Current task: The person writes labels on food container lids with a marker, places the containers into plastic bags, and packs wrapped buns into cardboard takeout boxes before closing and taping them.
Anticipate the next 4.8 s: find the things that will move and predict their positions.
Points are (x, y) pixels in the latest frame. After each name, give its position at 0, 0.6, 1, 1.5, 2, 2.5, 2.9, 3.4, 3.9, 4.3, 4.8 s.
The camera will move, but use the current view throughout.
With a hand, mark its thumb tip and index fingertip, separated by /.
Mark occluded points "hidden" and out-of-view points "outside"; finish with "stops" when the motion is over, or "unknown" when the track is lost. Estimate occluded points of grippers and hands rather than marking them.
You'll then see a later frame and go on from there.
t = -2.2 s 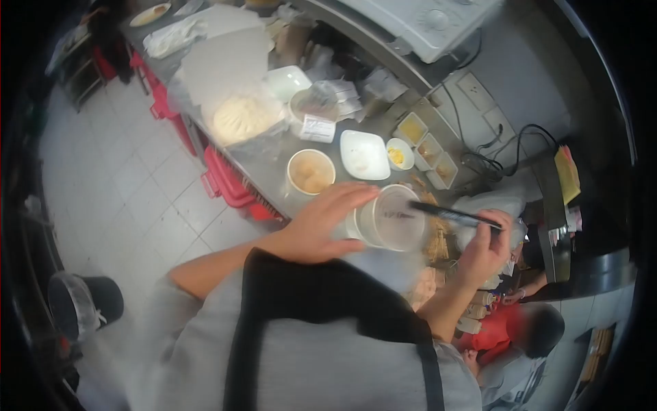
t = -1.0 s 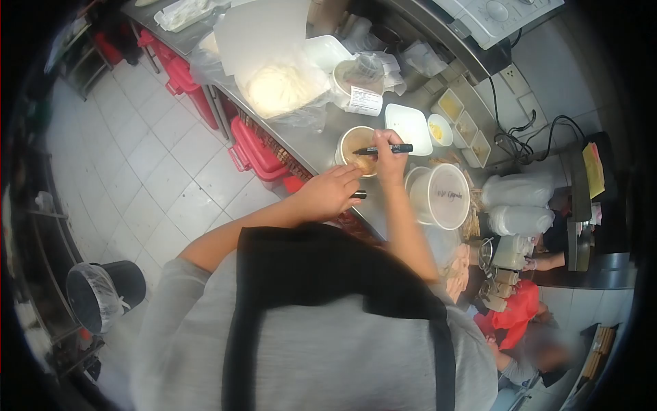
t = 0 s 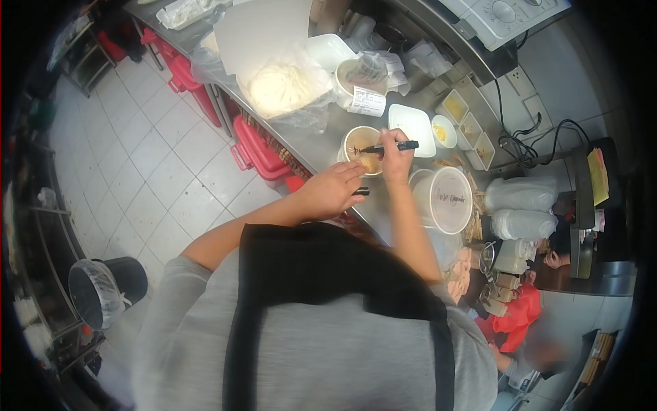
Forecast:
black marker: (390, 147) (397, 149) (401, 150) (393, 193) (449, 265) hidden hidden hidden hidden hidden hidden
red takeout bag: hidden hidden hidden hidden hidden hidden (295, 184) (295, 184) (299, 187) (300, 190) (314, 198)
left hand: (359, 201)/(357, 185) (360, 201)/(357, 185) (359, 197)/(358, 182) (363, 204)/(359, 195) (441, 287)/(459, 244) (351, 160)/(343, 154) (334, 233)/(336, 227) (260, 293)/(260, 286) (253, 301)/(252, 293) (261, 311)/(260, 301) (267, 315)/(265, 305)
right hand: (385, 131)/(384, 144) (394, 131)/(392, 144) (401, 131)/(398, 145) (392, 178)/(393, 184) (446, 272)/(463, 276) (475, 228)/(482, 223) (459, 234)/(467, 231) (297, 207)/(296, 189) (310, 192)/(316, 182) (316, 194)/(319, 185) (324, 194)/(326, 188)

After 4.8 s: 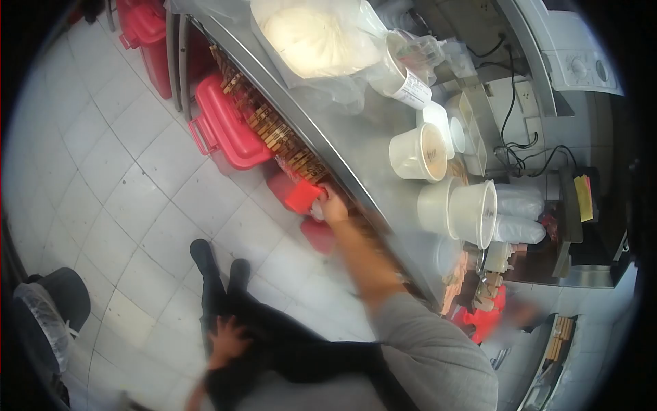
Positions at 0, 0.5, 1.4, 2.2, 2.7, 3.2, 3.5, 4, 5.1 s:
red takeout bag: (304, 196) (297, 184) (326, 206) (285, 236) (200, 276) (312, 364) (339, 368) (322, 377) (365, 317)
left hand: (252, 343)/(245, 330) (223, 305)/(219, 292) (314, 182)/(314, 183) (265, 261)/(245, 248) (269, 337)/(249, 300) (320, 382)/(337, 351) (345, 361)/(351, 338) (326, 352)/(329, 343) (380, 342)/(387, 321)
right hand: (318, 191)/(318, 183) (312, 200)/(312, 197) (328, 216)/(333, 216) (328, 239)/(327, 235) (309, 350)/(309, 332) (382, 356)/(385, 346) (378, 393)/(412, 379) (351, 394)/(370, 394) (397, 315)/(417, 293)

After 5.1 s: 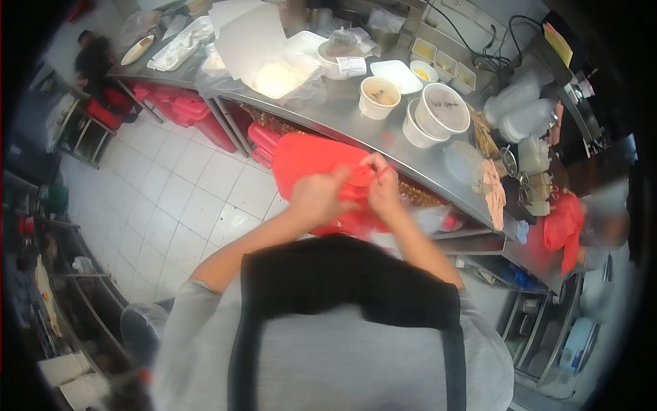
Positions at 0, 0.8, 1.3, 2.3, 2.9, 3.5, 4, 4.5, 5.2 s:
wide lidded paper tub: (339, 58) (339, 58) (339, 58) (339, 58) (339, 58) (339, 58) (339, 58) (339, 55) (351, 83)
white paper receipt: (351, 67) (351, 67) (351, 67) (351, 67) (351, 67) (351, 67) (351, 67) (355, 69) (385, 97)
red takeout bag: (326, 180) (381, 172) (357, 204) (360, 191) (277, 144) (246, 123) (216, 110) (221, 167) (242, 110)
small clear plastic cup: (345, 42) (345, 42) (345, 42) (345, 42) (340, 36) (464, 64) hidden hidden hidden
left hand: (343, 195)/(338, 177) (344, 160)/(340, 146) (296, 148)/(298, 137) (289, 179)/(295, 165) (211, 175)/(205, 149) (179, 149)/(173, 120) (165, 137)/(151, 109) (178, 202)/(187, 179) (178, 131)/(210, 98)
right hand: (360, 182)/(360, 161) (393, 193)/(394, 168) (418, 222)/(430, 181) (424, 212)/(422, 197) (337, 48)/(340, 24) (455, 71)/(460, 61) (467, 79)/(468, 77) (334, 63)/(332, 70) (365, 104)/(364, 105)

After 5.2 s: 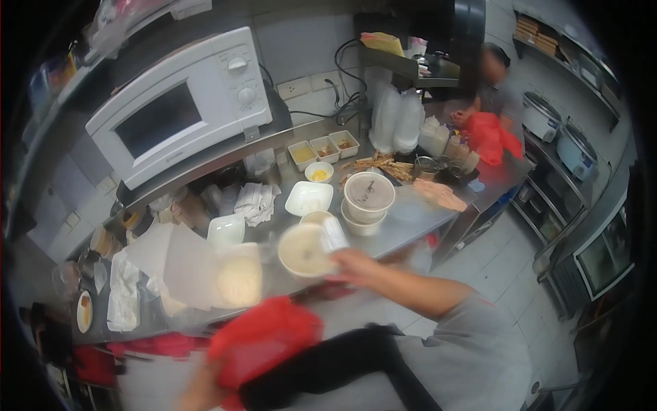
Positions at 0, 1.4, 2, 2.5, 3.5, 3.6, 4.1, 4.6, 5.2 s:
wide lidded paper tub: (306, 250) (383, 251) (376, 220) (394, 201) (408, 204) (391, 226) (370, 217) (352, 240) (363, 233)
white paper receipt: (334, 235) (387, 232) (385, 208) (403, 190) (413, 186) (396, 206) (372, 195) (357, 224) (355, 211)
red takeout bag: (263, 341) (398, 281) (400, 275) (401, 255) (374, 207) (370, 215) (374, 240) (372, 230) (360, 241)
left hand: (235, 392)/(231, 353) (424, 297)/(398, 273) (427, 305)/(394, 287) (433, 290)/(385, 256) (402, 262)/(373, 263) (402, 259)/(373, 264) (402, 263)/(371, 271) (418, 249)/(412, 236) (365, 246)/(367, 246)
right hand: (329, 255)/(326, 254) (392, 247)/(382, 251) (387, 221)/(383, 226) (408, 203)/(400, 206) (426, 199)/(416, 201) (411, 220)/(399, 222) (381, 207)/(375, 209) (358, 234)/(352, 236) (361, 224)/(355, 226)

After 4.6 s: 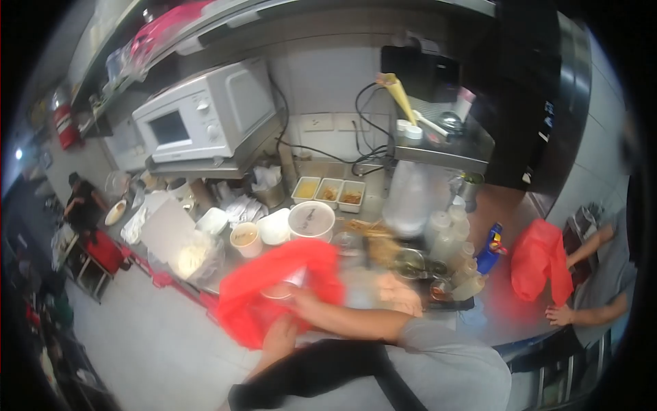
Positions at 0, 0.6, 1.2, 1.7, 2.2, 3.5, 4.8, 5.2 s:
stack of two lidded white tubs: (311, 221) (311, 221) (311, 221) (311, 221) (311, 221) (295, 235) (268, 273) (268, 273)
wide lidded paper tub: (278, 288) (283, 288) (285, 292) (282, 246) stops
red takeout bag: (275, 290) (282, 293) (279, 294) (280, 299) (280, 299) (271, 298) (273, 278) (275, 261)
left hand: (295, 336)/(292, 320) (269, 299)/(273, 300) (268, 315)/(262, 296) (251, 352)/(223, 342) (246, 341)/(219, 336) (250, 312)/(253, 305) (227, 249)/(219, 231) (253, 250)/(253, 220)
right hand: (286, 286)/(284, 284) (285, 280)/(281, 278) (292, 292)/(289, 290) (339, 219)/(338, 218) (328, 225)/(324, 222) (298, 232)/(294, 221) (298, 244)/(292, 228) (298, 227)/(298, 220)

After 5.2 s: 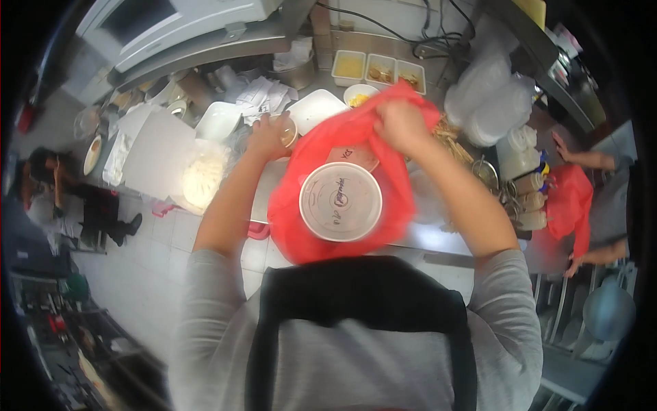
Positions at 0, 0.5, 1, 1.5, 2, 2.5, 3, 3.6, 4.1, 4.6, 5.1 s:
small lidded paper cup: (284, 134) (287, 99) (344, 106) (330, 104) (365, 129) (360, 131) (349, 136) stops
white paper receipt: (359, 193) (359, 193) (359, 193) (342, 120) (394, 120) (459, 130) (468, 184) (410, 206) (396, 227) (403, 214) (412, 215)
red takeout bag: (347, 177) (352, 169) (370, 156) (361, 157) stops
blue tape dispenser: (544, 175) (544, 175) (544, 175) (544, 175) (544, 175) (544, 175) (544, 175) (544, 175) (542, 178) (544, 190) (539, 193)
left hand: (291, 154)/(286, 112) (291, 122)/(294, 61) (351, 138)/(359, 81) (333, 128)/(328, 69) (372, 143)/(363, 85) (373, 157)/(365, 106) (475, 199)/(494, 179) (427, 232)/(437, 199) (416, 252)/(430, 219) (421, 242)/(432, 211) (427, 249)/(441, 215)
right hand: (380, 127)/(377, 116) (380, 118)/(377, 118) (409, 116)/(409, 113) (359, 137)/(355, 128) (405, 120)/(391, 102) (485, 138)/(475, 114) (548, 204)/(553, 194) (564, 206)/(561, 205) (539, 191)/(546, 181) (555, 192)/(569, 191) (541, 204)/(552, 201)

